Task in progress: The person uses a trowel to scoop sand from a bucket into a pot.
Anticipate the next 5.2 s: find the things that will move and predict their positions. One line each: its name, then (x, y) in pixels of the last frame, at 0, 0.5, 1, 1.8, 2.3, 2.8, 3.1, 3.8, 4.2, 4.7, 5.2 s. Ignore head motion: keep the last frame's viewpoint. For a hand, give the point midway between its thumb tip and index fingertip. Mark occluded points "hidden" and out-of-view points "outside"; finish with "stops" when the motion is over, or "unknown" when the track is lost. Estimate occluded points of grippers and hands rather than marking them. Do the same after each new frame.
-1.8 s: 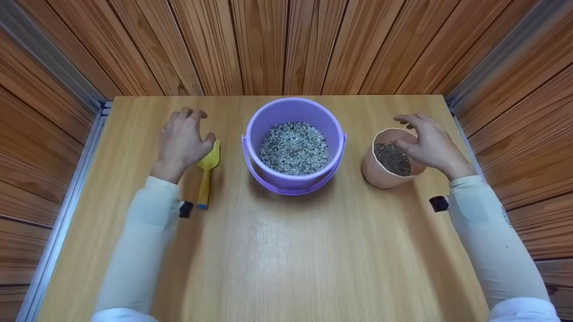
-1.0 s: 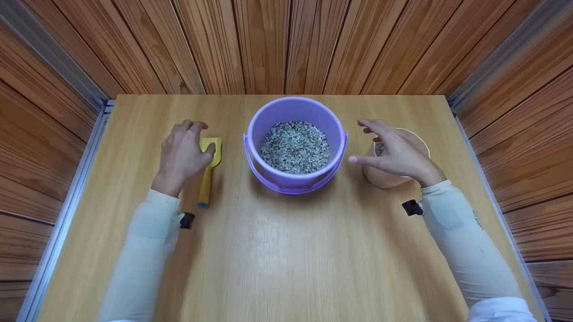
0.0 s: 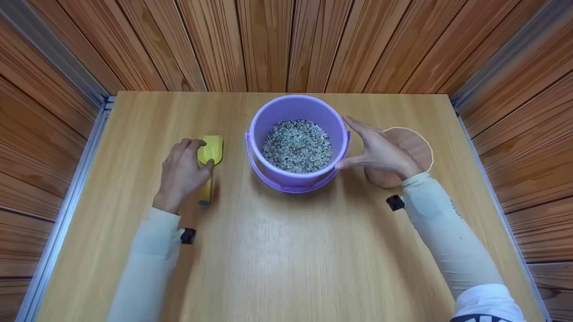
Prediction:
yellow trowel with blue end cap: (209, 162) (209, 162) (209, 162) (209, 167) (207, 167) (202, 166) (199, 165) (195, 160) (193, 159) (191, 155) (185, 136)
left hand: (213, 153) (212, 161) (209, 168) (210, 184) (205, 184) (198, 178) (197, 176) (189, 168) (189, 165) (183, 156) (172, 140)

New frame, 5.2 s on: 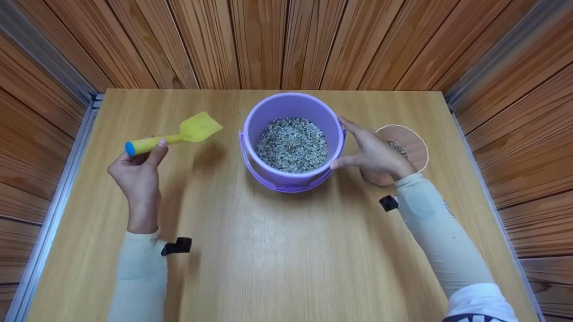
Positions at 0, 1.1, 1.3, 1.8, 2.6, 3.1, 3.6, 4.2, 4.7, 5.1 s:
yellow trowel with blue end cap: (176, 138) (209, 122) (225, 125) (251, 133) (262, 135) (267, 135) (263, 133) (263, 137) (268, 140) (273, 141)
left hand: (163, 140) (193, 120) (211, 121) (244, 127) (260, 129) (266, 130) (260, 125) (259, 129) (264, 132) (267, 133)

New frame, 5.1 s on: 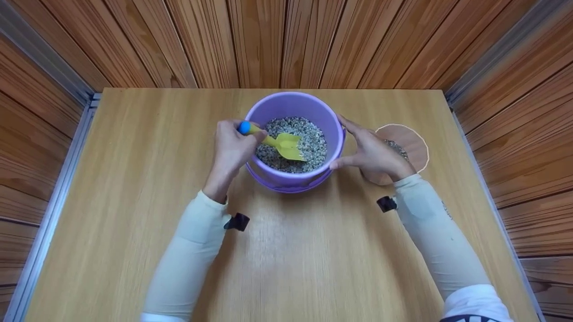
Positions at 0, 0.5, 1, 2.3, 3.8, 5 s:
yellow trowel with blue end cap: (272, 141) (272, 142) (282, 141) (270, 125) (263, 128) (262, 128)
left hand: (266, 133) (267, 133) (275, 132) (249, 117) (242, 119) (241, 119)
right hand: (335, 139) (334, 139) (335, 139) (336, 140) (410, 142) (416, 152)

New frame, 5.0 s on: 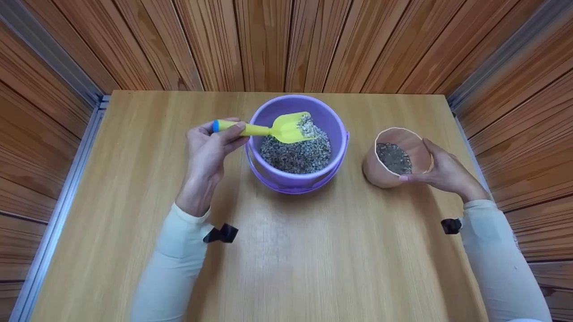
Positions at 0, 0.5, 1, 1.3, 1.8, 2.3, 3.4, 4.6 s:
yellow trowel with blue end cap: (266, 131) (277, 129) (305, 131) (325, 131) (353, 134) (368, 136) (389, 139) (386, 140)
left hand: (245, 122) (257, 120) (288, 121) (310, 121) (343, 124) (362, 127) (390, 135) (386, 137)

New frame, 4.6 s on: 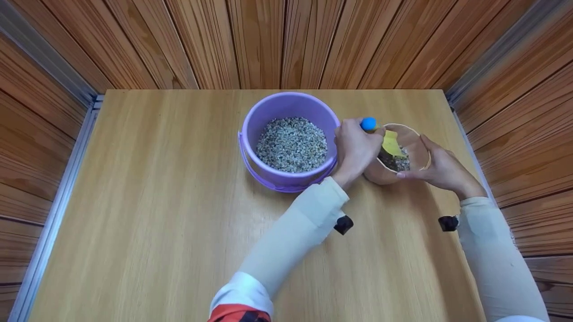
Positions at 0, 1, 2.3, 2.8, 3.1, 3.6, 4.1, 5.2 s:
yellow trowel with blue end cap: (383, 136) (347, 122) (265, 128) (261, 132) (263, 133) (263, 133) (263, 133) (256, 134)
left hand: (383, 133) (338, 114) (248, 120) (245, 124) stops

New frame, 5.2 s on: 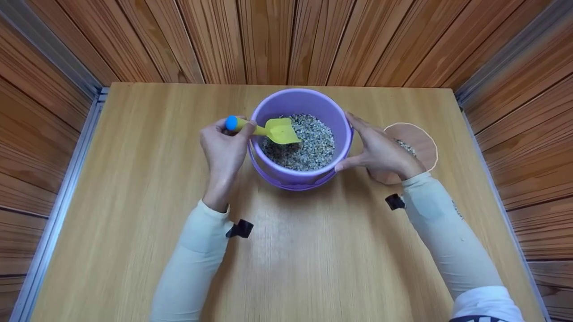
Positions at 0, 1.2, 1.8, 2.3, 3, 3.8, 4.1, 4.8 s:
yellow trowel with blue end cap: (263, 131) (276, 129) (279, 130) (282, 130) (284, 130) (293, 134) stops
left hand: (255, 122) (274, 120) (274, 122) (277, 122) (278, 122) (288, 128) stops

